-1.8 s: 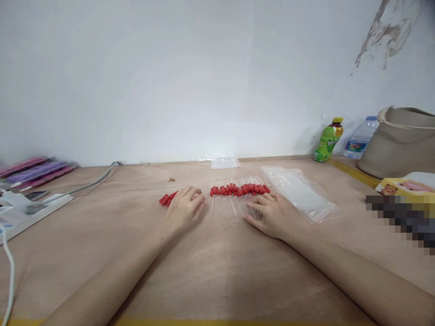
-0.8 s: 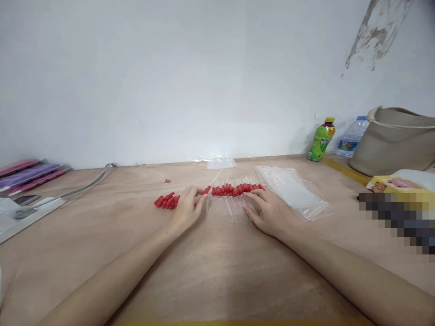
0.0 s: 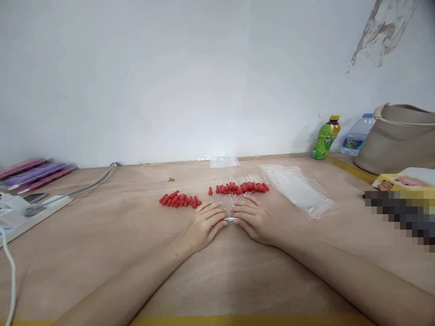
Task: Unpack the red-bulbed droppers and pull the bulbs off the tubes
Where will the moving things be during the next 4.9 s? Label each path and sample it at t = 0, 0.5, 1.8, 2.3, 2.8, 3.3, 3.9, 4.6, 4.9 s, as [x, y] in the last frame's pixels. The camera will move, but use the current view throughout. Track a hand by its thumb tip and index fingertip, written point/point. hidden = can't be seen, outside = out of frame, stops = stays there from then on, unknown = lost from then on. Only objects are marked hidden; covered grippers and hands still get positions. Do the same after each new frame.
red rubber dropper bulb: [224, 220] [225, 222] [153, 192] [151, 193] hidden hidden hidden hidden hidden
clear dropper tube: [232, 219] [232, 222] [246, 200] [242, 208] hidden hidden hidden hidden hidden
red rubber dropper bulb: [210, 191] [210, 191] [210, 191] [210, 191] [210, 191] [214, 202] [218, 216] [224, 221] [225, 223]
left hand: [225, 224]/[229, 215] [225, 226]/[230, 222] [165, 189]/[160, 193] [160, 187]/[160, 195] [186, 190]/[185, 192] [210, 188]/[204, 189] [217, 221]/[216, 219] [227, 224]/[231, 216] [225, 226]/[230, 222]
right hand: [237, 220]/[230, 217] [235, 225]/[228, 223] [251, 201]/[245, 198] [243, 208]/[241, 204] [235, 218]/[239, 202] [245, 204]/[244, 204] [237, 220]/[232, 211] [232, 222]/[227, 221] [235, 223]/[231, 226]

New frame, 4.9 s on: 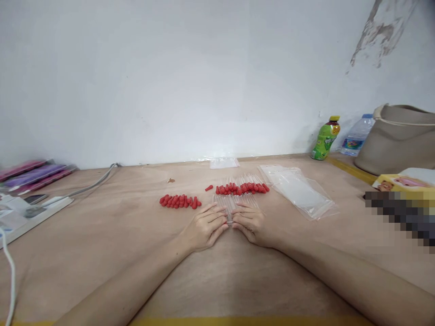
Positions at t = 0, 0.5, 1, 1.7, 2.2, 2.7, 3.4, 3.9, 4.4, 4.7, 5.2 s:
red rubber dropper bulb: [225, 224] [223, 226] [204, 209] hidden hidden hidden hidden hidden hidden hidden hidden
clear dropper tube: [232, 223] [233, 226] [248, 209] [244, 205] hidden hidden hidden hidden hidden hidden hidden
red rubber dropper bulb: hidden hidden [218, 191] [218, 191] [218, 191] [218, 190] [213, 210] [219, 218] [225, 222] [224, 223] [222, 226]
clear dropper tube: hidden hidden hidden hidden hidden hidden [229, 204] [231, 218] [231, 222] [231, 223] [230, 225]
left hand: [226, 226]/[231, 223] [224, 229]/[227, 226] [205, 211]/[208, 207] [206, 200]/[205, 200] [207, 202]/[205, 197] [223, 191]/[218, 190] [210, 212]/[209, 210] [221, 223]/[223, 209] [226, 225]/[230, 221] [226, 226]/[229, 223] [223, 228]/[225, 227]
right hand: [235, 224]/[232, 227] [239, 227]/[235, 229] [250, 210]/[245, 212] [246, 202]/[242, 202] [233, 218]/[235, 208] [245, 204]/[243, 205] [241, 212]/[237, 195] [235, 218]/[229, 217] [233, 223]/[227, 222] [234, 225]/[230, 225] [236, 227]/[231, 227]

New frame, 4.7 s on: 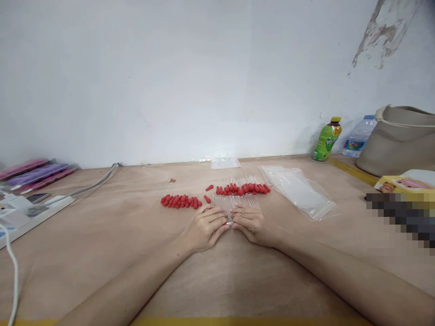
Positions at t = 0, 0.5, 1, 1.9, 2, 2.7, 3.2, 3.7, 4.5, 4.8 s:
red rubber dropper bulb: [225, 224] [223, 226] [206, 215] hidden hidden hidden hidden hidden hidden hidden
clear dropper tube: [232, 224] [231, 226] [248, 210] [231, 203] [229, 204] hidden hidden hidden hidden hidden
red rubber dropper bulb: hidden hidden hidden [217, 190] [217, 190] [218, 190] [211, 195] [217, 218] [221, 225] [220, 227]
clear dropper tube: hidden hidden hidden hidden hidden hidden [219, 184] [229, 219] [228, 225] [228, 227]
left hand: [227, 226]/[230, 223] [224, 228]/[226, 228] [207, 214]/[209, 211] [209, 204]/[208, 198] [209, 204]/[209, 196] [219, 191]/[214, 193] [210, 198]/[208, 199] [212, 221]/[214, 218] [222, 228]/[226, 226] [221, 230]/[225, 230]
right hand: [235, 226]/[231, 226] [237, 228]/[232, 227] [250, 211]/[245, 211] [233, 204]/[233, 207] [231, 206]/[232, 209] [238, 204]/[238, 202] [243, 208]/[239, 195] [235, 221]/[229, 215] [232, 227]/[228, 228] [234, 229]/[229, 229]

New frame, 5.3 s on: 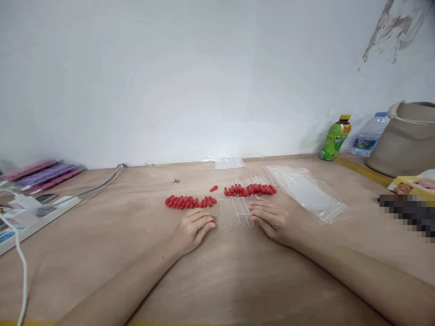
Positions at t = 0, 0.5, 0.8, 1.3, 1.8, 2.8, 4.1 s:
red rubber dropper bulb: [212, 222] [201, 192] hidden hidden hidden hidden hidden
clear dropper tube: [246, 215] [256, 203] [254, 206] hidden hidden hidden hidden
red rubber dropper bulb: [226, 192] [226, 192] [226, 192] [227, 191] [223, 192] [227, 221] [219, 225]
clear dropper tube: hidden hidden hidden hidden [227, 182] [236, 220] [240, 221]
left hand: [214, 224]/[219, 222] [203, 193]/[202, 188] [209, 196]/[201, 199] [226, 192]/[221, 193] [224, 189]/[220, 194] [229, 225]/[232, 216] [218, 227]/[222, 225]
right hand: [253, 219]/[247, 218] [259, 202]/[252, 200] [257, 204]/[252, 203] [242, 219]/[247, 207] [248, 209]/[247, 200] [242, 220]/[237, 218] [253, 221]/[245, 222]

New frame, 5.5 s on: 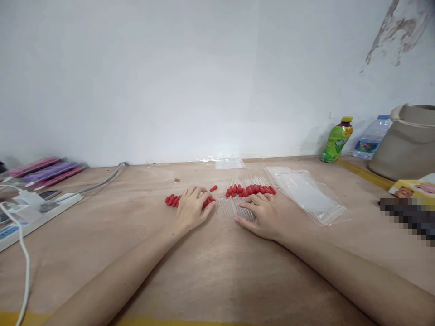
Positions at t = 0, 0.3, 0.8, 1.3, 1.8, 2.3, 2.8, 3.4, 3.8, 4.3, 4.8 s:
red rubber dropper bulb: [228, 194] [229, 191] [227, 187] [223, 215] [227, 221] [229, 223] [226, 226] [209, 193] [207, 186] hidden hidden
clear dropper tube: hidden hidden [233, 178] [238, 215] [235, 221] [235, 223] [234, 226] [248, 205] [256, 201] [252, 207] hidden
left hand: [214, 202]/[212, 198] [230, 192]/[226, 190] [222, 189]/[222, 191] [216, 217]/[220, 213] [227, 224]/[233, 218] [230, 228]/[235, 224] [226, 229]/[231, 226] [207, 197]/[212, 196] [210, 189]/[208, 185] [213, 185]/[209, 193] [231, 194]/[222, 195]
right hand: [239, 218]/[241, 208] [247, 211]/[246, 206] [251, 205]/[247, 194] [240, 218]/[234, 211] [237, 223]/[232, 220] [238, 226]/[234, 228] [239, 229]/[235, 228] [255, 209]/[248, 203] [259, 203]/[253, 200] [254, 207]/[250, 205] [247, 214]/[249, 206]

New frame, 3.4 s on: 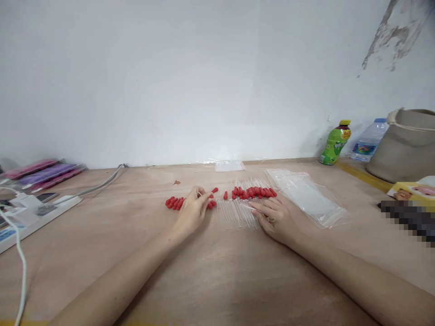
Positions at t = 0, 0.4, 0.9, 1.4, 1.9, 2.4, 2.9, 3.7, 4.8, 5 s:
red rubber dropper bulb: [226, 196] [226, 196] [226, 196] [227, 193] [223, 212] [231, 224] [233, 226] [231, 233] [191, 189] [191, 191]
clear dropper tube: hidden hidden hidden hidden [233, 198] [242, 223] [238, 226] [238, 233] [253, 206] [249, 208]
left hand: [209, 199]/[214, 198] [211, 191]/[209, 187] [215, 187]/[210, 195] [232, 196]/[223, 198] [222, 215]/[221, 214] [227, 228]/[228, 224] [233, 230]/[238, 223] [230, 236]/[235, 236] [190, 191]/[194, 185] [193, 193]/[190, 187]
right hand: [256, 211]/[250, 205] [261, 205]/[255, 202] [256, 209]/[252, 207] [249, 216]/[250, 208] [252, 212]/[250, 192] [246, 223]/[240, 221] [241, 228]/[235, 224] [246, 236]/[240, 238] [257, 207]/[253, 202] [253, 207]/[249, 206]

